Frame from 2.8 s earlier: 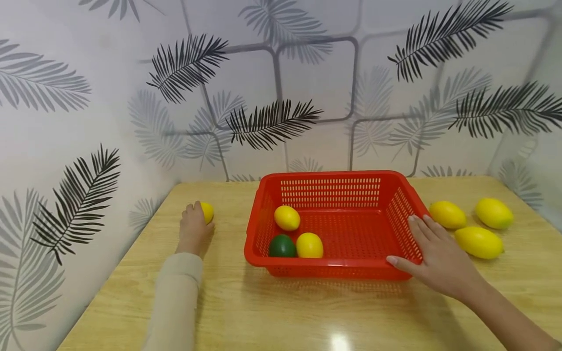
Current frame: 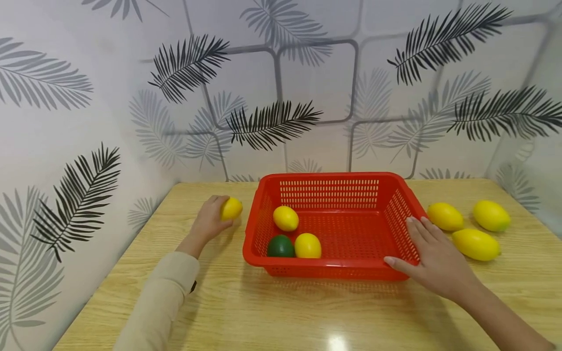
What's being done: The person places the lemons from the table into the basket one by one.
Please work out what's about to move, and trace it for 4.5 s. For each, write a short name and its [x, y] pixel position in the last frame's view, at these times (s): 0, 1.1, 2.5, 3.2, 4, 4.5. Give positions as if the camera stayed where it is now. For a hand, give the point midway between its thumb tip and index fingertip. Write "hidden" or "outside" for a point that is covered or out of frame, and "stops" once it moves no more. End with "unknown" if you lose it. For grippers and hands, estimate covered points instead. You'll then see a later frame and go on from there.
yellow lemon: [230, 209] [230, 195] [242, 184] [259, 190] [283, 204] [293, 221]
left hand: [236, 206] [236, 193] [247, 185] [263, 188] [286, 203] [295, 219]

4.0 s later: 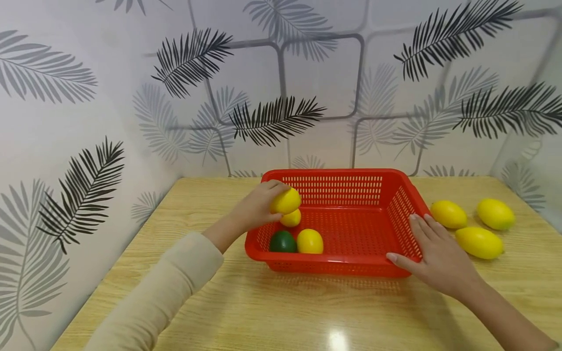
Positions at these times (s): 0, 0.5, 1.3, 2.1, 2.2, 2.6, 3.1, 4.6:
yellow lemon: [285, 201] [295, 218] [301, 221] [299, 225] [296, 226] stops
left hand: [288, 200] [297, 215] [303, 218] [304, 216] [302, 212] [290, 204] [282, 209] unknown

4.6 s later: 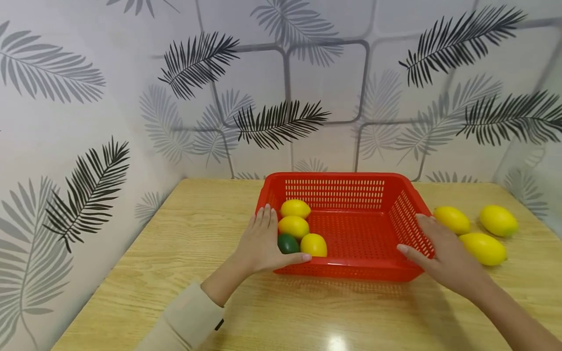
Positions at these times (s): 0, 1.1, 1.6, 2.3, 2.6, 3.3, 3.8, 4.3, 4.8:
elongated yellow lemon: [483, 249] [481, 248] [479, 248] [479, 247] [480, 242] [476, 221] [472, 207] [454, 193] [428, 189]
right hand: [400, 225] [458, 235] [458, 238] [463, 239] [464, 236] [459, 218] [455, 203] [436, 191] [412, 188]

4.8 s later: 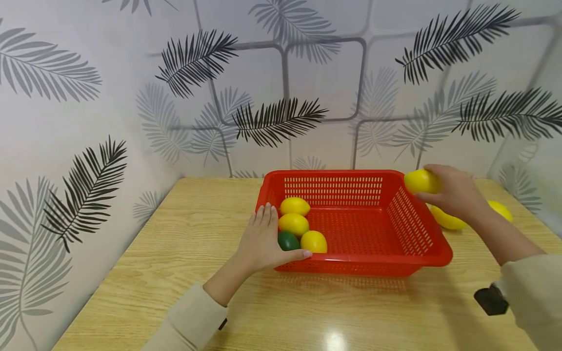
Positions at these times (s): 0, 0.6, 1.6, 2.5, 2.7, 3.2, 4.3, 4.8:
elongated yellow lemon: [424, 182] [391, 192] [354, 228] [349, 246] [353, 250] stops
right hand: [409, 182] [379, 190] [345, 225] [339, 236] [344, 228] [369, 209] [428, 191] [433, 200]

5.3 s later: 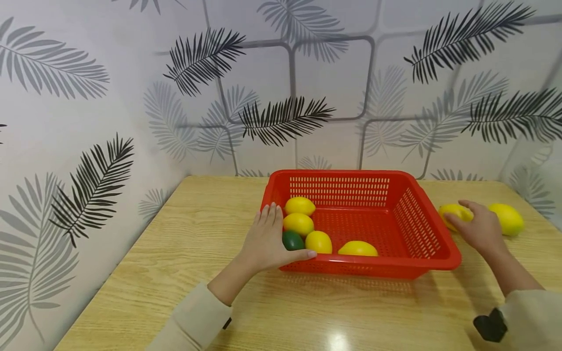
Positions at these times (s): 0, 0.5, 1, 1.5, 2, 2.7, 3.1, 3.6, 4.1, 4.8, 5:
yellow lemon: [456, 216] [455, 215] [454, 214] [453, 214] [451, 214] [452, 216] [454, 210] [455, 201] [454, 196] [453, 188] [452, 185]
right hand: [439, 204] [439, 208] [441, 211] [442, 212] [442, 211] [442, 212] [444, 208] [443, 199] [441, 195] [441, 187] [439, 185]

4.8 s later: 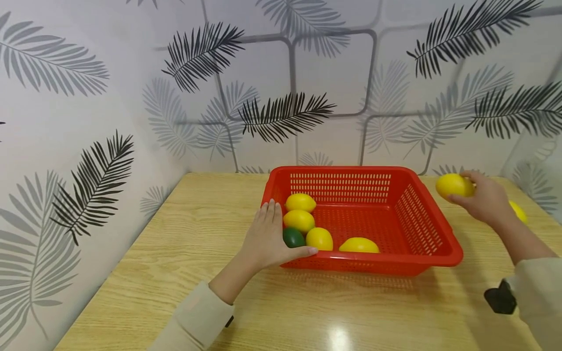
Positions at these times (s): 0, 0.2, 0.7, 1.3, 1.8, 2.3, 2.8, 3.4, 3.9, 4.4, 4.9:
yellow lemon: [454, 186] [453, 183] [450, 176] [431, 173] [414, 179] [402, 190] [392, 203] [383, 218] [382, 230] [387, 236] [388, 236]
right hand: [442, 185] [440, 182] [436, 175] [420, 172] [405, 177] [392, 189] [383, 200] [374, 216] [372, 226] [372, 224] [389, 199]

